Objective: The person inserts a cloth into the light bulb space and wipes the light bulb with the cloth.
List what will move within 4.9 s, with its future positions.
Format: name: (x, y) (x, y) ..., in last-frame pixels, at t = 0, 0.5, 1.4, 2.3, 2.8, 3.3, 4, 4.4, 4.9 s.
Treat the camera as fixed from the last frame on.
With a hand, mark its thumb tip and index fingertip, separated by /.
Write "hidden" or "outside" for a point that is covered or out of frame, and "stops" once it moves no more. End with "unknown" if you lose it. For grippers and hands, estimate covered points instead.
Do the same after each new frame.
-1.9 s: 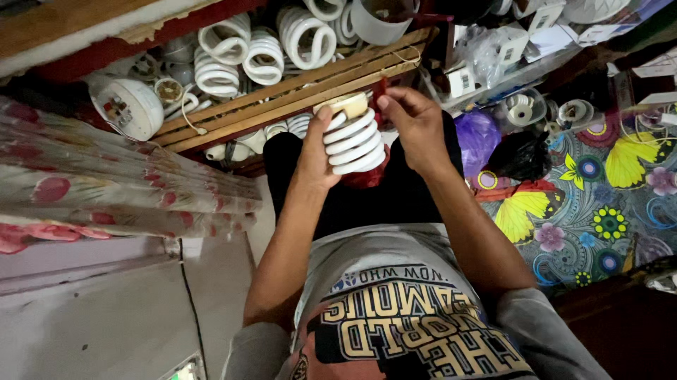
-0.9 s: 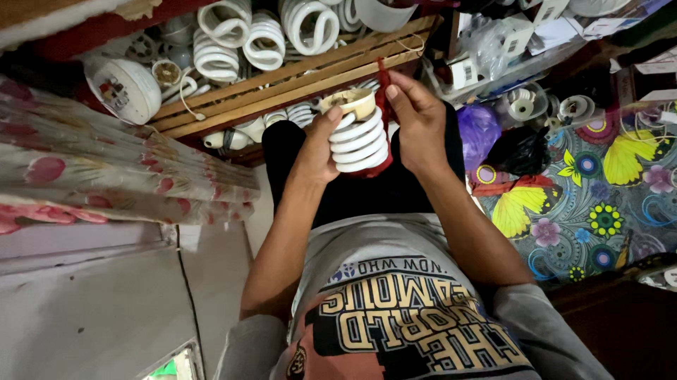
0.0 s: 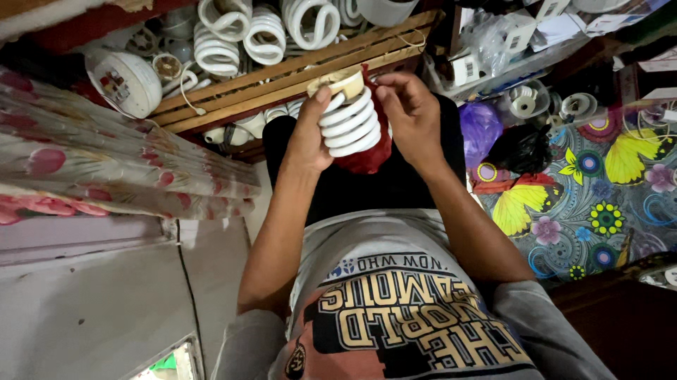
white spiral light bulb: (347, 113) (330, 84) (332, 89) (329, 83) (327, 78) (330, 77) (332, 79) (326, 82) (320, 84)
red cloth: (368, 150) (360, 141) (356, 145) (353, 140) (350, 139) (353, 139) (353, 141) (351, 144) (351, 150)
left hand: (329, 94)/(338, 119) (294, 55)/(321, 51) (298, 62)/(320, 62) (297, 54)/(319, 55) (294, 46)/(317, 47) (299, 45)/(317, 45) (303, 50)/(323, 48) (293, 57)/(314, 54) (285, 61)/(311, 58)
right hand: (384, 89)/(381, 82) (373, 104)/(372, 104) (353, 121)/(343, 97) (354, 88)/(338, 83) (344, 99)/(339, 79) (348, 91)/(339, 78) (348, 91)/(340, 80) (341, 99)/(330, 93) (346, 101)/(350, 96)

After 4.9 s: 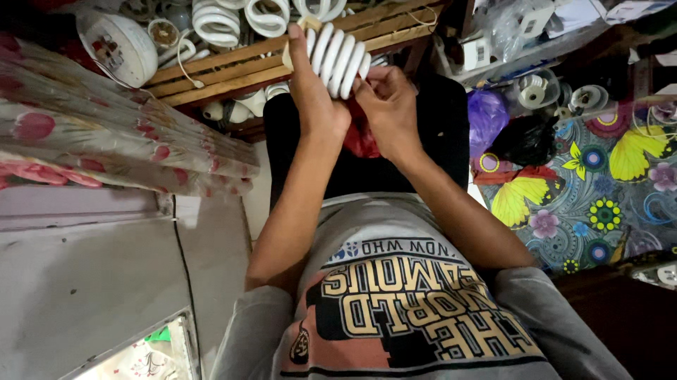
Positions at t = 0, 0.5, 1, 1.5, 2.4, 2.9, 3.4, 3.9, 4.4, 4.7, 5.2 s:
white spiral light bulb: (330, 58) (332, 52) (338, 48) (338, 48) (352, 47) (353, 54) (353, 63) (344, 62) (361, 63) (355, 65) (365, 68)
red cloth: (360, 132) (358, 128) (357, 123) (359, 124) (370, 128) (368, 126) (370, 127) (377, 118) (387, 125) (377, 124) (379, 127)
left hand: (294, 30)/(320, 29) (294, 22)/(318, 22) (303, 12)/(331, 16) (302, 16)/(329, 15) (349, 26)/(354, 25) (347, 21)/(355, 31) (349, 33)/(351, 44) (354, 56)/(321, 42) (358, 54)/(356, 28) (358, 49)/(344, 35) (364, 62)/(360, 38)
right hand: (357, 79)/(361, 73) (361, 81)/(359, 73) (373, 88)/(366, 90) (376, 88)/(374, 80) (373, 87)/(379, 82) (377, 84)/(381, 80) (378, 86)/(379, 85) (387, 67)/(389, 75) (401, 41)/(413, 67) (404, 83)/(400, 76) (413, 67)/(408, 65)

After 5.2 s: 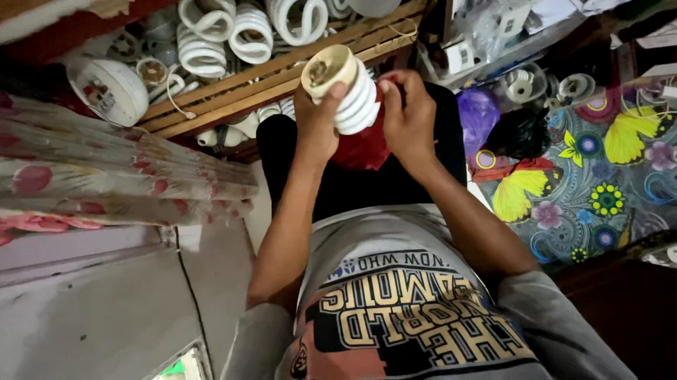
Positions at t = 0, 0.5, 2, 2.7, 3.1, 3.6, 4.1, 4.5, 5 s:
red cloth: (364, 144) (370, 144) (366, 148) (353, 148) (357, 147) (350, 143) (352, 146) (359, 144) (349, 152)
left hand: (342, 85)/(337, 62) (359, 85)/(328, 66) (354, 76)/(328, 69) (339, 80)/(311, 60) (341, 81)/(310, 66) (340, 76)/(304, 58) (341, 78)/(307, 62) (333, 72)/(309, 66) (337, 71)/(310, 60)
right hand: (389, 84)/(385, 83) (376, 65)/(377, 68) (383, 99)/(380, 95) (373, 102)/(370, 99) (370, 91)/(370, 86) (363, 112)/(361, 105) (368, 109)/(365, 102) (372, 84)/(370, 79) (357, 113)/(356, 110)

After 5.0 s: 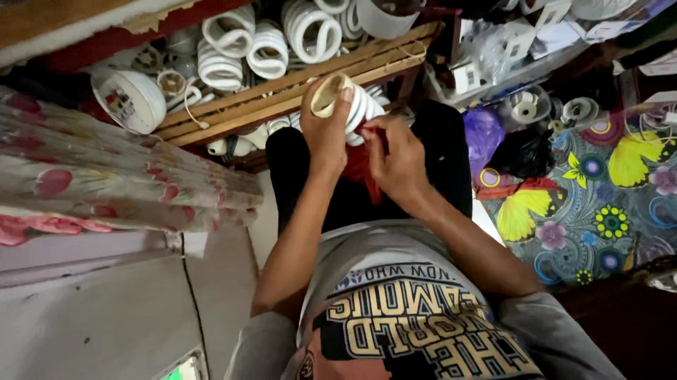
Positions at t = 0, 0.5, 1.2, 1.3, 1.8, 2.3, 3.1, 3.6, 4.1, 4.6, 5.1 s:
white spiral light bulb: (347, 108) (351, 111) (349, 110) (344, 105) (355, 119) (350, 117) (347, 111) (352, 112) (348, 107) (353, 116) (347, 107)
red cloth: (360, 166) (366, 164) (371, 162) (358, 161) (372, 167) (378, 153) (365, 163) (375, 158) (363, 164) (370, 164) (364, 163)
left hand: (350, 88)/(324, 77) (360, 90)/(340, 84) (355, 98)/(338, 85) (350, 95)/(329, 81) (356, 109)/(343, 93) (343, 102)/(338, 89) (362, 97)/(333, 81) (364, 102)/(333, 79) (363, 96)/(332, 78) (369, 95)/(342, 85) (366, 92)/(335, 79)
right hand: (368, 129)/(367, 126) (381, 121)/(377, 117) (390, 108)/(386, 106) (369, 135)/(369, 129) (394, 105)/(386, 97) (380, 105)/(376, 102) (383, 121)/(375, 122) (383, 101)/(379, 102) (380, 128)/(372, 133) (388, 107)/(384, 103) (379, 126)/(372, 123)

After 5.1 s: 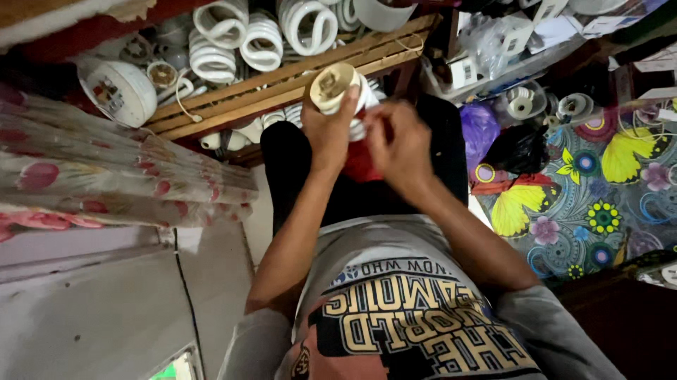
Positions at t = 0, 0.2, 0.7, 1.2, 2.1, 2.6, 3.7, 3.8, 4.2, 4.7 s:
white spiral light bulb: (344, 99) (359, 112) (351, 99) (354, 110) (353, 109) (345, 103) (349, 107) stops
red cloth: (361, 157) (373, 158) (359, 159) (372, 158) (376, 158) (367, 159) (368, 161) (379, 157) (380, 152) (373, 162)
left hand: (364, 84)/(331, 71) (370, 101)/(341, 81) (358, 89)/(332, 78) (367, 100)/(341, 84) (359, 101)/(345, 84) (352, 95)/(336, 76) (357, 98)/(339, 84) (360, 98)/(346, 87) (359, 97)/(348, 85) (358, 103)/(343, 88)
right hand: (376, 119)/(370, 116) (397, 93)/(391, 88) (367, 128)/(363, 122) (391, 99)/(388, 95) (390, 89)/(386, 87) (388, 108)/(382, 107) (385, 117)/(381, 116) (395, 87)/(388, 82) (395, 88)/(392, 85) (393, 95)/(386, 97)

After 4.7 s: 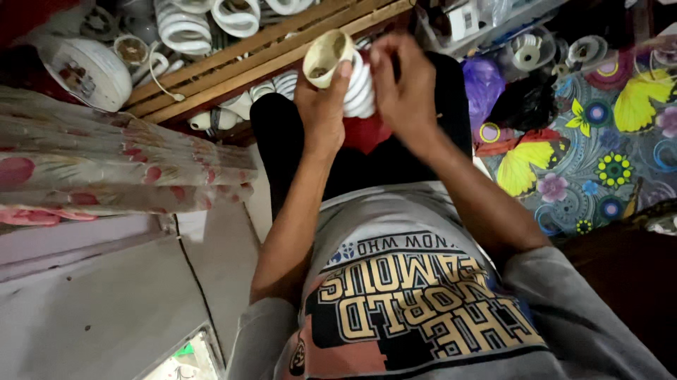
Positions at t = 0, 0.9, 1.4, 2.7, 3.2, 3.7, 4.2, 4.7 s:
left hand: (346, 65)/(328, 49) (351, 72)/(328, 38) (351, 66)/(329, 49) (366, 67)/(334, 48) (361, 68)/(334, 47) (356, 62)/(323, 40) (355, 74)/(338, 51) (359, 72)/(332, 47)
right hand: (382, 52)/(375, 55) (387, 48)/(381, 47) (383, 58)/(376, 59) (379, 50)/(376, 52) (386, 50)/(379, 51) (363, 82)/(361, 83) (386, 55)/(377, 57) (386, 43)/(379, 43)

